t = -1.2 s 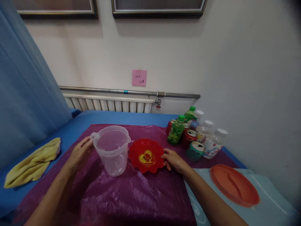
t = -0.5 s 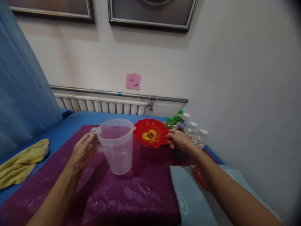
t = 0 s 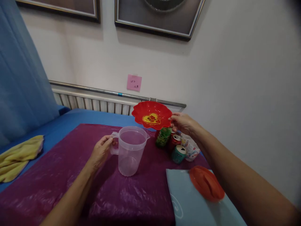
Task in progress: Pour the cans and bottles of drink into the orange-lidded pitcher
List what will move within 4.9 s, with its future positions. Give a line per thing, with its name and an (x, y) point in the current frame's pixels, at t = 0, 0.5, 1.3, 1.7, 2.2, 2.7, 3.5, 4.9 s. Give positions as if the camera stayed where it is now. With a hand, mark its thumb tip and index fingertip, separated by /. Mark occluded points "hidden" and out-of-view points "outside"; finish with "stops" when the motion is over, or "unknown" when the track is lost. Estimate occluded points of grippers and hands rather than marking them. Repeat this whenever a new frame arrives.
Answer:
clear plastic pitcher: (131, 151) (139, 136) stops
red scalloped plastic bowl: (152, 116) (139, 121) (139, 120) (140, 120) (144, 107) (145, 109) (142, 114) (138, 116)
left hand: (114, 138)/(113, 139) (117, 116)/(124, 118) (119, 127)/(120, 131) (119, 127)/(117, 134) (127, 113)/(127, 119) (130, 114)/(128, 119) (130, 115)/(128, 115) (127, 116)/(126, 117)
right hand: (168, 120)/(169, 117) (157, 121)/(153, 117) (156, 125)/(158, 113) (148, 141)/(148, 133) (151, 122)/(152, 117) (152, 121)/(153, 116) (153, 120)/(151, 118) (155, 120)/(150, 115)

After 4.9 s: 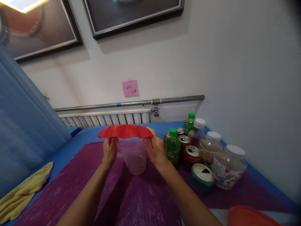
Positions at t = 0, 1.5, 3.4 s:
red scalloped plastic bowl: (126, 132) (127, 135) (138, 177)
left hand: (114, 134)/(116, 134) (105, 173)/(104, 171) unknown
right hand: (147, 134)/(140, 128) (149, 133)/(143, 128) (160, 182)/(156, 179)

